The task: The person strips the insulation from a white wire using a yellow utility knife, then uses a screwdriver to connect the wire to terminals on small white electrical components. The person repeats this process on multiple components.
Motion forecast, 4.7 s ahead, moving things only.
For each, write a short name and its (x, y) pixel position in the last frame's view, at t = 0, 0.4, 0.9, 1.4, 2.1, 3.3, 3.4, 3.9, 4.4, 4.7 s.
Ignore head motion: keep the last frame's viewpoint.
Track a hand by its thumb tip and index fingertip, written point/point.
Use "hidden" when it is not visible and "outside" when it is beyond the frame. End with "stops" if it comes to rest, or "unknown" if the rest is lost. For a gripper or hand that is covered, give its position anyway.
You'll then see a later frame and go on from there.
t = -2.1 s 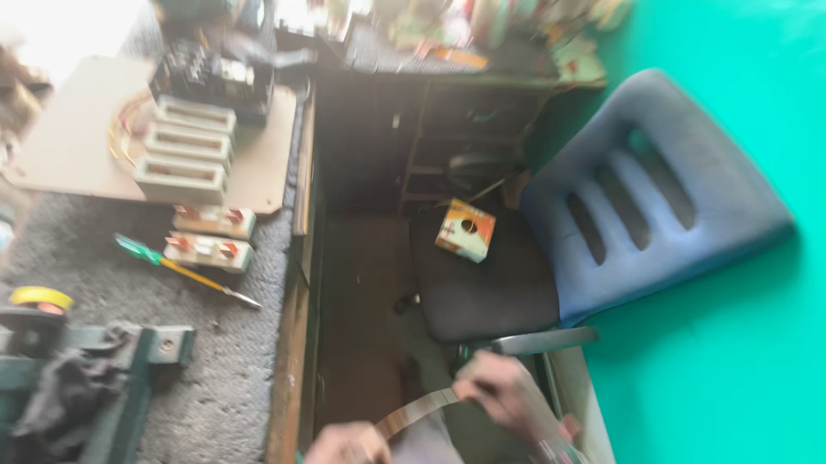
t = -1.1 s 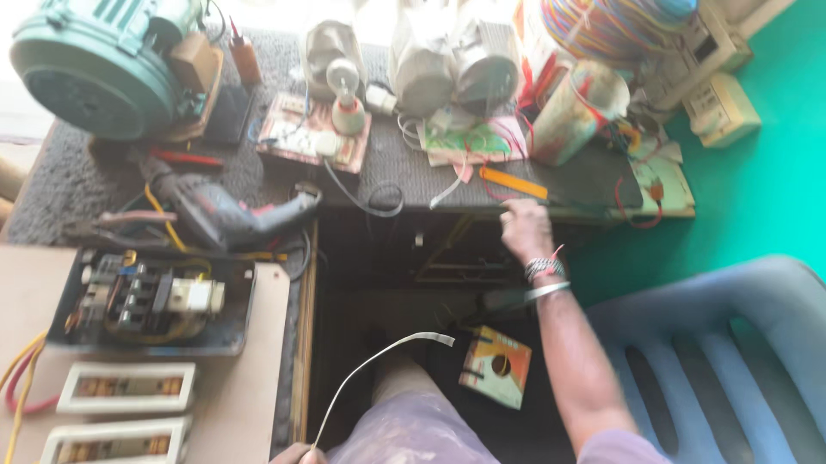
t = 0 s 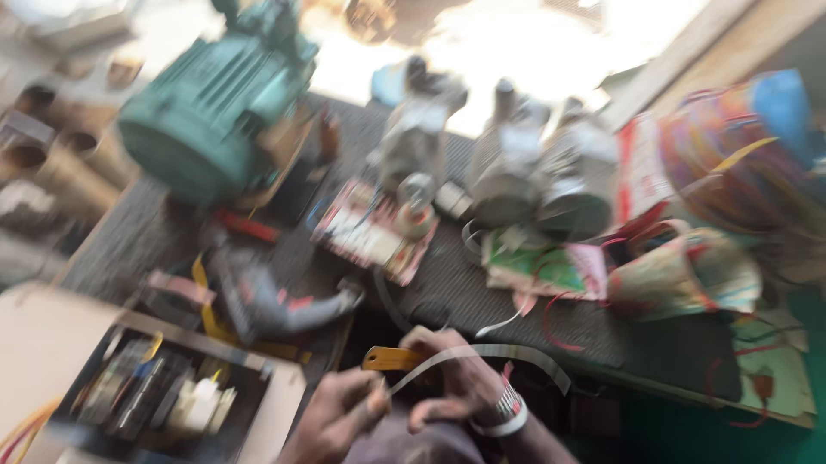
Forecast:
white wire: (465, 351) (447, 312) (347, 368) (485, 331) (453, 360) (554, 367) (566, 358) (543, 327) (576, 361) (611, 373)
yellow and black blade knife: (403, 360) (417, 348) (712, 349) (486, 312) hidden (680, 381) (747, 363) (570, 322) (554, 356) (593, 360)
left hand: (385, 395)/(377, 407) (419, 353)/(406, 364) (312, 324)/(325, 324) (485, 344)/(479, 339) (404, 345)/(400, 344) (458, 353)/(442, 373) (414, 333)/(403, 355) (522, 347)/(518, 344) (545, 376)/(527, 381) (547, 380)/(532, 389)
right hand: (417, 414)/(415, 363) (439, 357)/(434, 334) (615, 315)/(593, 306) (489, 323)/(458, 320) (686, 257)/(698, 238) (696, 371)/(651, 355) (746, 358)/(698, 342) (565, 346)/(536, 311) (570, 376)/(547, 381) (605, 381)/(583, 389)

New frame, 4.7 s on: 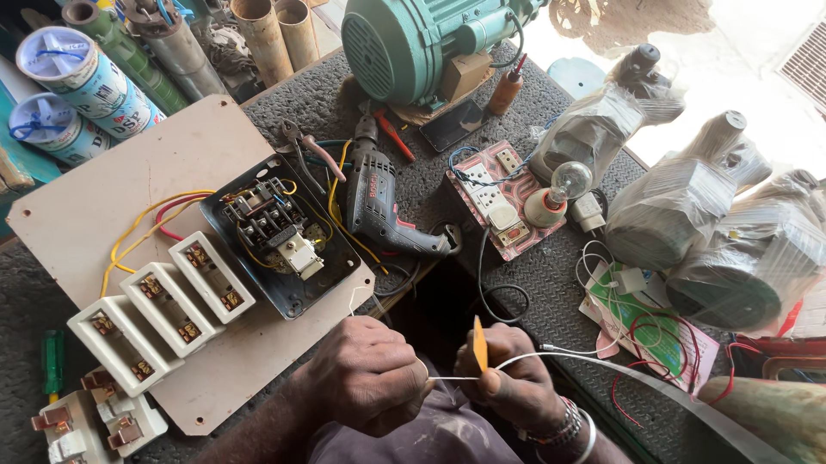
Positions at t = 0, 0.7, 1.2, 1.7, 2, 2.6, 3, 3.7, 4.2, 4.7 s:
white wire: (497, 369) (474, 363) (407, 328) (442, 332) (442, 338) (449, 340) (329, 357) (431, 301) (435, 310) (450, 264)
yellow and black blade knife: (481, 353) (607, 350) (588, 251) (383, 351) (418, 358) (597, 349) (663, 283) (528, 265) (541, 270) (520, 294)
left hand: (424, 373)/(404, 383) (356, 356)/(326, 366) (329, 312)/(318, 322) (384, 326)/(392, 338) (385, 344)/(359, 355) (349, 354)/(315, 362) (339, 313)/(316, 334) (360, 337)/(372, 335) (340, 309)/(347, 300) (408, 270)/(412, 280)
right hand: (487, 377)/(476, 383) (597, 356)/(588, 360) (531, 282)/(557, 252) (401, 332)/(393, 308) (418, 367)/(433, 333) (579, 366)/(565, 332) (629, 285)/(610, 271) (495, 259)/(484, 251) (504, 255)/(501, 253) (512, 277)/(503, 276)

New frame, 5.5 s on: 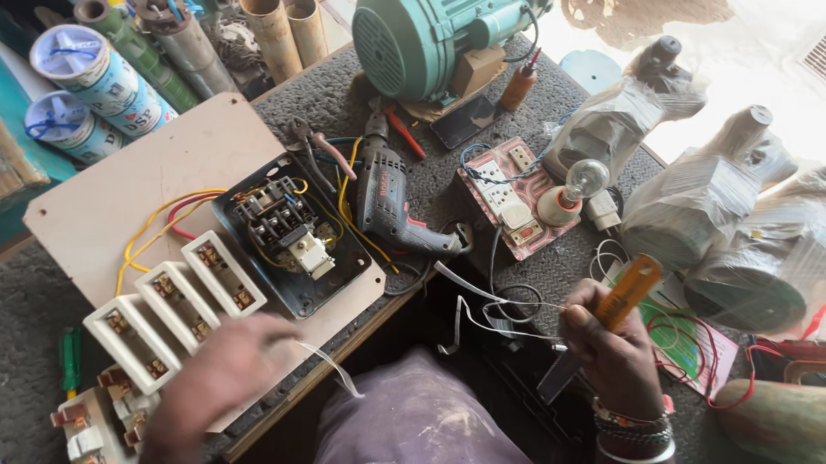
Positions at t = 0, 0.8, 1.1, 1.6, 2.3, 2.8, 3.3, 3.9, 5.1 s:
white wire: (497, 300) (513, 296) (505, 315) (478, 317) (441, 257) (449, 292) (436, 331) (476, 275) (466, 322)
yellow and black blade knife: (603, 322) (608, 330) (573, 318) (562, 303) (597, 269) (492, 264) (416, 325) (559, 287) (600, 371)
left hand: (298, 333)/(299, 311) (377, 303)/(371, 288) (486, 344)/(482, 304) (415, 364)/(423, 367) (417, 272)/(403, 287) (411, 278)/(400, 291) (408, 308)/(376, 299) (376, 256)/(353, 267) (400, 308)/(375, 309)
right hand: (573, 309)/(573, 316) (581, 314)/(575, 316) (580, 296)/(563, 294) (577, 267)/(567, 265) (617, 234)/(581, 239) (451, 273)/(459, 242) (422, 319)/(443, 285) (573, 246)/(566, 239) (538, 407)/(561, 360)

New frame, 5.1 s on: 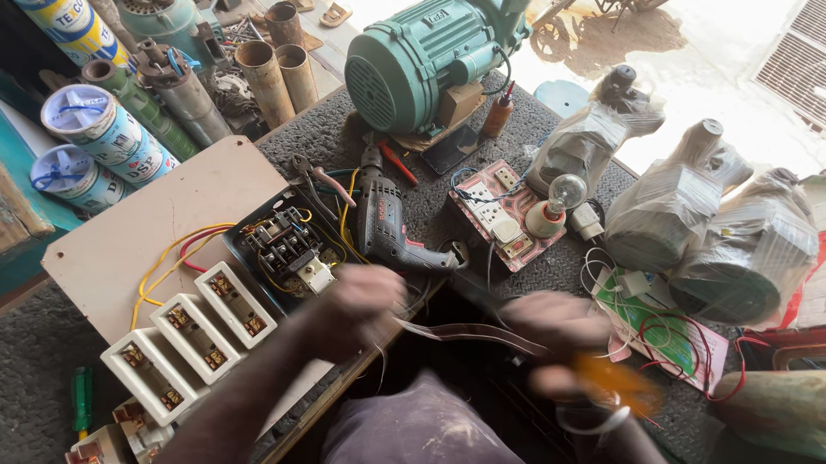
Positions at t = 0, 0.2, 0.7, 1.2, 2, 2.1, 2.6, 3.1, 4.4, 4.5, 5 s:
white wire: (458, 331) (468, 342) (455, 313) (457, 305) (432, 328) (434, 330) (375, 258) (353, 299) (245, 320) (273, 318) (410, 320)
yellow and black blade knife: (581, 363) (538, 299) (502, 291) (528, 332) (511, 354) (528, 362) (666, 323) (539, 328) (687, 295) (597, 287) (482, 300)
left hand: (397, 325)/(374, 327) (397, 332)/(373, 327) (392, 310)/(370, 312) (375, 299)/(365, 311) (356, 301)/(319, 302) (348, 301)/(311, 300) (275, 289)/(252, 295) (306, 302)/(272, 309) (185, 271)/(197, 277) (206, 287)/(214, 283) (303, 282)/(302, 310)
right hand: (529, 401)/(547, 358) (508, 312)/(526, 293) (467, 323)/(475, 287) (498, 345)/(514, 313) (492, 363)/(515, 341) (507, 366)/(524, 351) (721, 358)/(681, 359) (520, 309)/(516, 292) (691, 290)/(663, 290) (590, 294)/(587, 276) (468, 352)/(488, 304)

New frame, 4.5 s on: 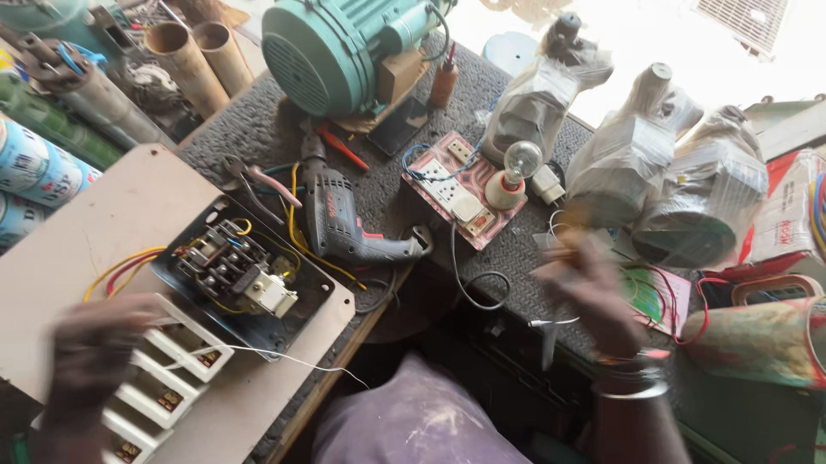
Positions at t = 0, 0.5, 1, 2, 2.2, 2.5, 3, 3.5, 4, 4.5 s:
white wire: (226, 347) (375, 329) (364, 318) (303, 331) (367, 332) (342, 356) outside outside outside outside
yellow and black blade knife: (563, 271) (446, 303) (474, 334) (570, 298) stops
left hand: (139, 327)/(151, 319) (254, 302)/(258, 332) (230, 285)/(233, 315) (260, 352)/(263, 355) (339, 350)/(331, 367) (323, 392)/(341, 391) outside outside outside outside
right hand: (557, 278)/(552, 258) (437, 360)/(453, 305) (452, 355)/(475, 319) (507, 287)/(507, 275) (383, 363)/(369, 327) (367, 330)/(360, 335) (302, 374)/(299, 382) (186, 459)/outside outside outside

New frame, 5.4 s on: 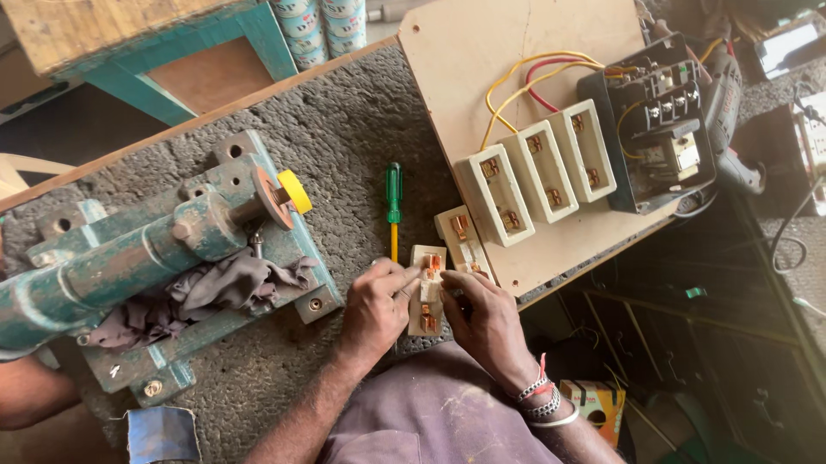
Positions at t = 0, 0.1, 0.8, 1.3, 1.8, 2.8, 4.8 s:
white ceramic fuse carrier: (427, 290) (427, 290) (425, 291) (427, 289) (429, 290) (426, 288) (423, 270)
left hand: (417, 280)/(418, 270) (409, 282)/(416, 267) (413, 277)/(415, 271) (418, 275)/(417, 269) (411, 276)/(415, 271) (423, 302)/(418, 277) (422, 288)/(431, 265)
right hand: (443, 294)/(444, 272) (444, 296)/(443, 269) (441, 302)/(439, 271) (434, 305)/(441, 277) (427, 298)/(444, 283) (461, 272)/(452, 257) (654, 94)/(633, 67)

